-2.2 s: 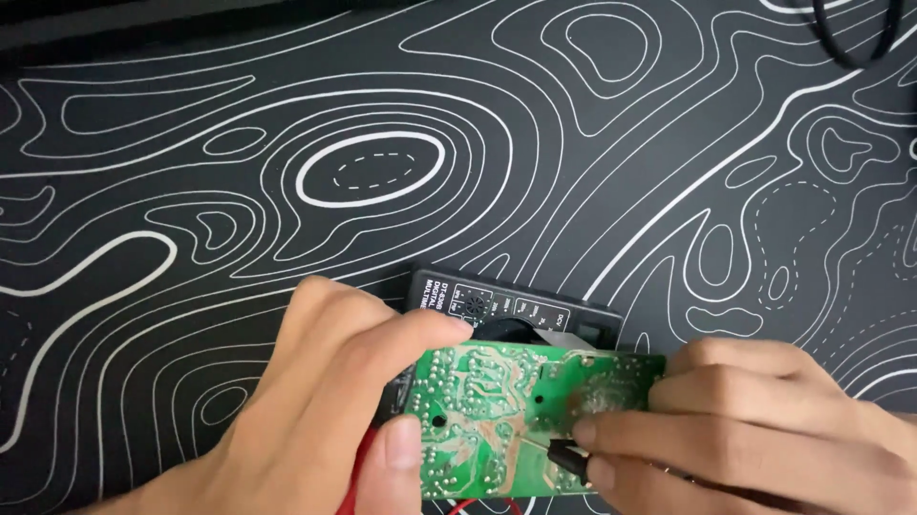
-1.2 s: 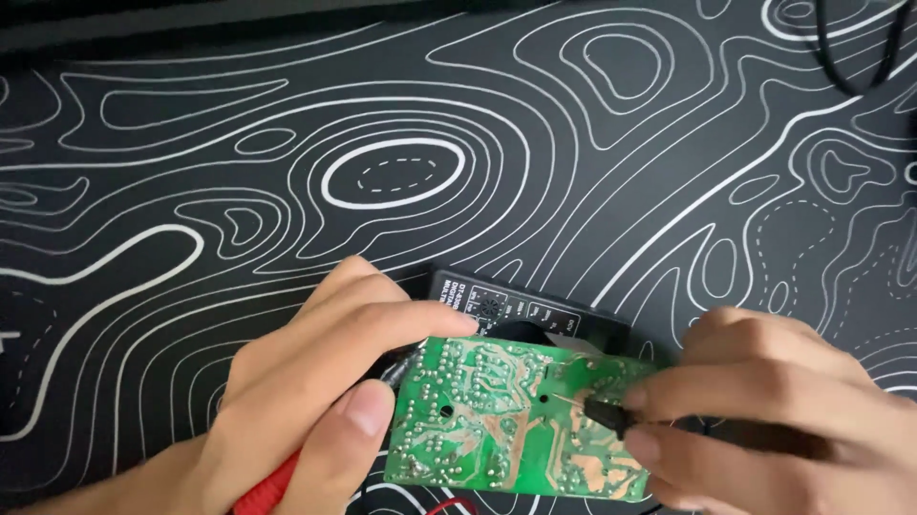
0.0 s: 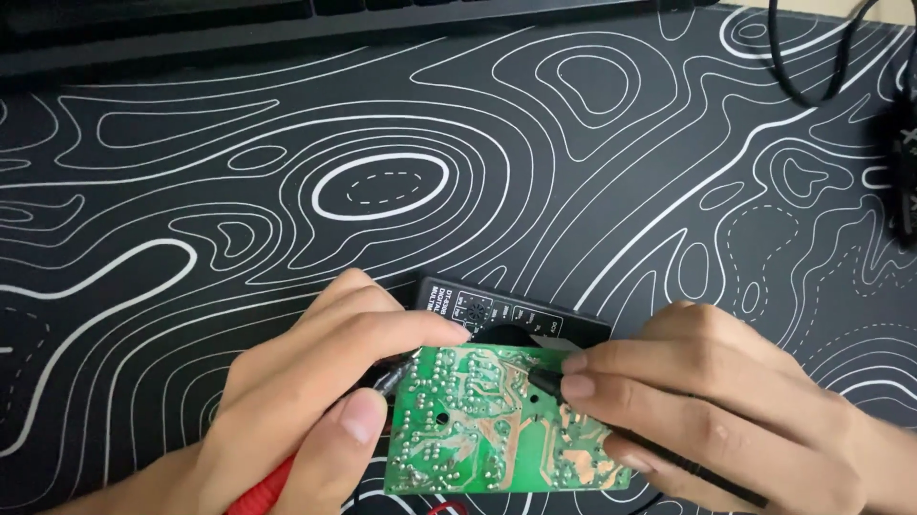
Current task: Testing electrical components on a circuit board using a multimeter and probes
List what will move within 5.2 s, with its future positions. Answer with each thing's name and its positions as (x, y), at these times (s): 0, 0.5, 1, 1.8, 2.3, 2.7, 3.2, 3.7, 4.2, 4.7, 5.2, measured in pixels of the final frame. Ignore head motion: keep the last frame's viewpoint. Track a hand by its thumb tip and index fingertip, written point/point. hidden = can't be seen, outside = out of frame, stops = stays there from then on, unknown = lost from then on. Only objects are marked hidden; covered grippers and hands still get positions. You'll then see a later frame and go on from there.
green circuit board: (512, 421) (512, 420) (508, 434) (514, 398) (508, 387) (514, 378) (513, 376) (507, 374) (507, 373) (482, 369) (494, 373)
black multimeter probe: (638, 409) (639, 412) (643, 436) (719, 407) (731, 267) (716, 264) (693, 266) (699, 287) (707, 289) (716, 278) (724, 287)
red multimeter probe: (304, 455) (305, 456) (301, 448) (293, 434) (311, 449) (326, 435) (331, 420) (328, 415) (326, 418) (315, 376) (327, 381)
left hand: (369, 382)/(464, 342) (370, 384)/(466, 343) (383, 424)/(476, 381) (357, 362)/(455, 314) (368, 369)/(437, 288) (378, 358)/(437, 288) (379, 341)/(431, 288) (378, 337)/(422, 289) (379, 337)/(421, 286) (350, 339)/(400, 286) (364, 334)/(411, 287)
right hand: (620, 445)/(577, 388) (624, 450)/(583, 397) (623, 471)/(598, 426) (707, 427)/(675, 389) (733, 262)/(707, 263) (713, 264)/(685, 261) (697, 258)/(661, 270) (691, 294)/(675, 286) (701, 292)/(687, 287) (704, 279)/(698, 277) (719, 279)/(690, 286)

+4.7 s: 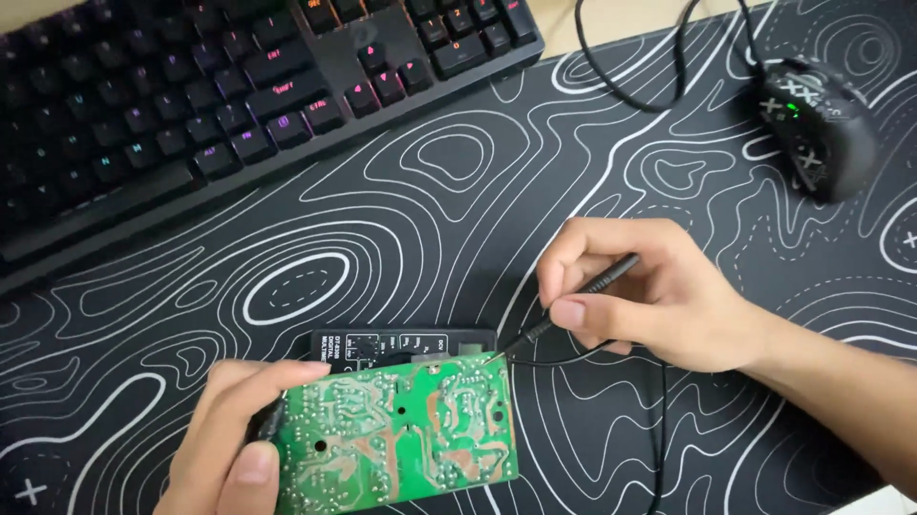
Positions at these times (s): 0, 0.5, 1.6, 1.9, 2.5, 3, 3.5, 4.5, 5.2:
black multimeter probe: (567, 305) (569, 313) (570, 311) (566, 311) (557, 317) (555, 308) (557, 304) (587, 332) (539, 299)
right hand: (555, 309)/(556, 307) (559, 309)/(546, 318) (557, 307)/(550, 322) (556, 305)/(548, 320) (548, 311)/(536, 321) (545, 309)/(530, 308) (547, 314)/(534, 308) (572, 345)/(559, 335) (523, 299)/(517, 309)

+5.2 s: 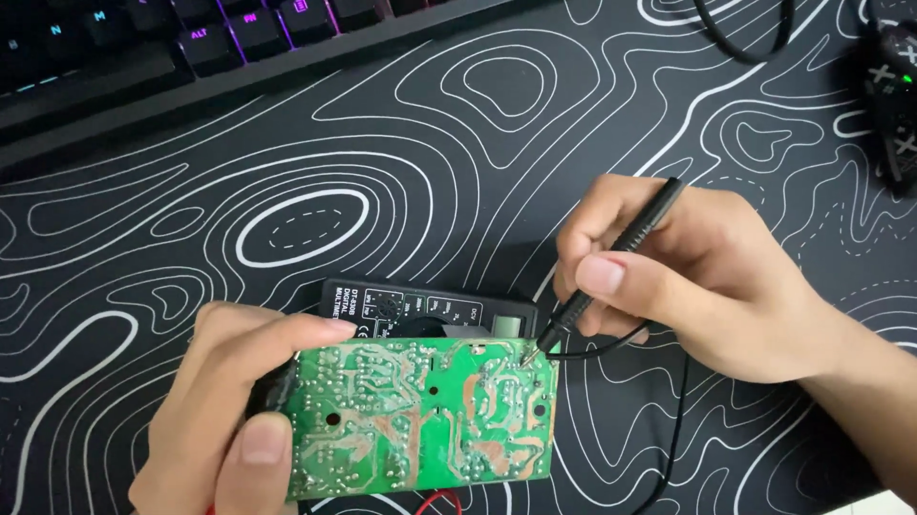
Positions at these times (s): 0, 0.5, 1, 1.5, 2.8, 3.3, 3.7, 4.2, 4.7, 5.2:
black multimeter probe: (606, 269) (583, 262) (581, 261) (580, 264) (582, 262) (613, 286) (611, 288) (611, 272) (571, 261) (493, 250)
right hand: (587, 267)/(573, 278) (557, 259)/(553, 277) (567, 255)/(561, 271) (564, 260)/(547, 277) (570, 262)/(559, 275) (611, 299)/(581, 299) (607, 298)/(580, 299) (618, 274)/(585, 274) (567, 256)/(545, 259) (474, 259)/(491, 280)

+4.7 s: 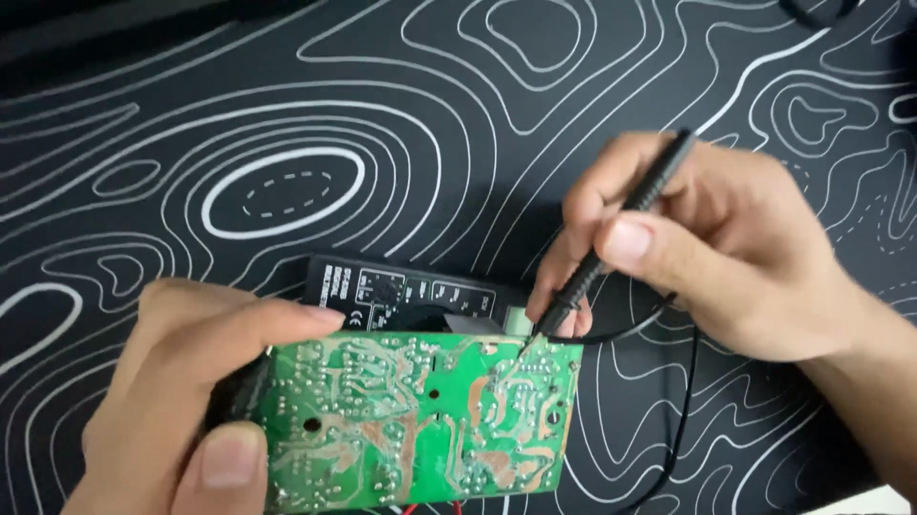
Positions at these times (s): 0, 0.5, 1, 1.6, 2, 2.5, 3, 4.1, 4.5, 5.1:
black multimeter probe: (610, 240) (520, 222) (518, 214) (497, 217) (521, 213) (528, 207) (521, 204) (581, 214) (580, 255) (669, 381)
left hand: (237, 402)/(331, 310) (221, 428)/(330, 321) (239, 406)/(331, 332) (238, 410)/(329, 338) (239, 412)/(330, 336) (241, 406)/(330, 333) (235, 404)/(326, 332) (235, 410)/(331, 326) (233, 416)/(335, 329) (248, 418)/(343, 321)
right hand: (609, 235)/(577, 236) (498, 232)/(513, 259) (492, 220)/(504, 249) (492, 226)/(503, 260) (501, 217)/(510, 254) (497, 208)/(504, 235) (490, 204)/(496, 235) (541, 238)/(541, 250) (571, 283)/(551, 278) (644, 426)/(603, 381)

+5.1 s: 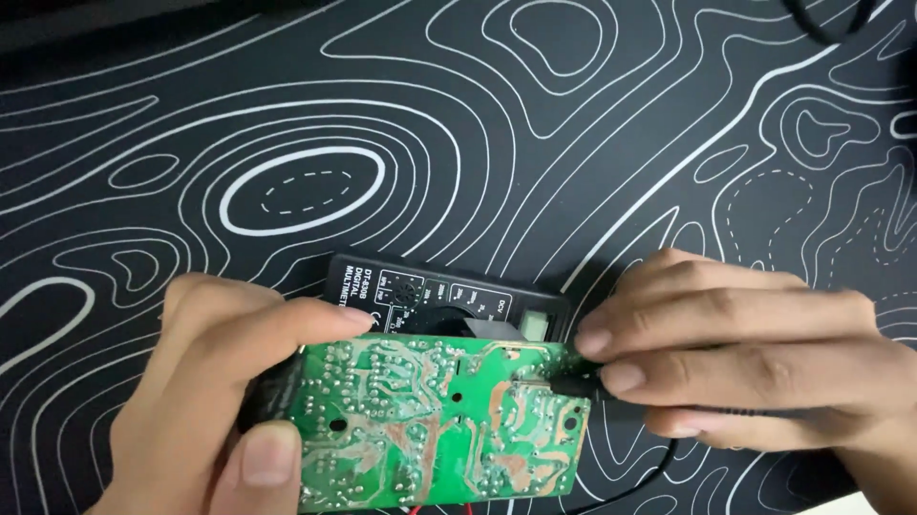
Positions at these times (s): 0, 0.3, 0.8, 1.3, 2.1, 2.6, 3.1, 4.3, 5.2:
green circuit board: (444, 421) (441, 422) (436, 435) (434, 445) (439, 456) (314, 445) (269, 441) (382, 478) (394, 471)
black multimeter probe: (681, 383) (671, 345) (617, 289) (625, 310) (631, 327) (389, 371) (343, 412) (590, 340) (608, 363)
red multimeter probe: (241, 458) (236, 462) (219, 494) (187, 496) outside hidden hidden outside outside
left hand: (275, 415)/(358, 320) (267, 419)/(352, 317) (241, 444)/(356, 325) (218, 446)/(346, 320) (219, 467)/(351, 330) unknown
right hand: (656, 426)/(616, 383) (662, 372)/(603, 343) (604, 297)/(561, 313) (623, 325)/(568, 321) (635, 340)/(578, 331) (389, 424)/(335, 417) (331, 457)/(304, 449) (575, 348)/(538, 337) (589, 375)/(550, 362)

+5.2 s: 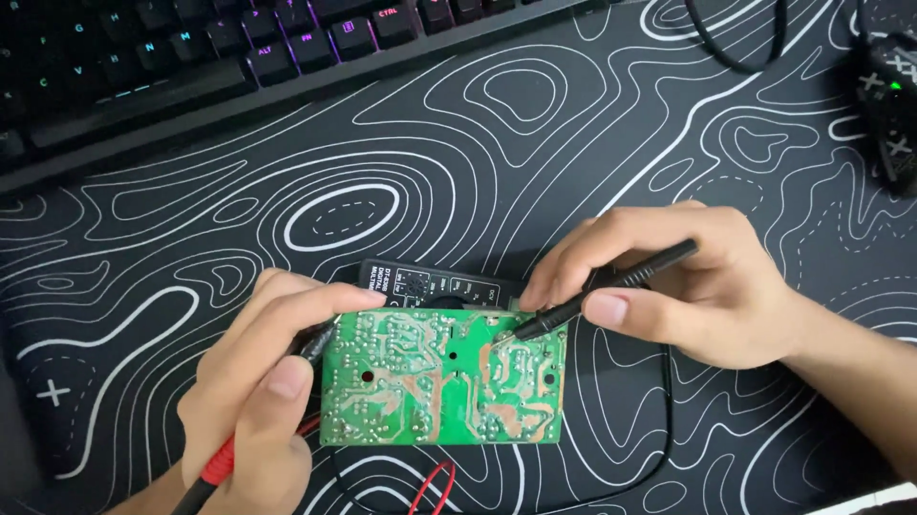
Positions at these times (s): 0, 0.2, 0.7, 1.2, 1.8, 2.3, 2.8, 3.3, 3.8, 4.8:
black multimeter probe: (602, 292) (591, 280) (598, 280) (601, 283) (603, 287) (614, 297) (587, 287) (587, 280) (590, 286) (624, 288)
red multimeter probe: (246, 432) (249, 433) (235, 437) (223, 436) (237, 436) (236, 437) (243, 435) (243, 413) (247, 413) (249, 419)
left hand: (287, 351)/(379, 303) (287, 355)/(379, 304) (271, 365)/(370, 307) (262, 364)/(370, 307) (276, 357)/(373, 306) (274, 356)/(375, 308) (278, 358)/(375, 310) (289, 350)/(372, 304) stops
right hand: (587, 302)/(558, 298) (580, 286)/(553, 297) (583, 287)/(560, 292) (586, 293)/(562, 294) (589, 300)/(563, 294) (598, 308)/(568, 301) (574, 298)/(549, 306) (574, 291)/(554, 295) (576, 293)/(552, 287) (613, 296)/(584, 290)

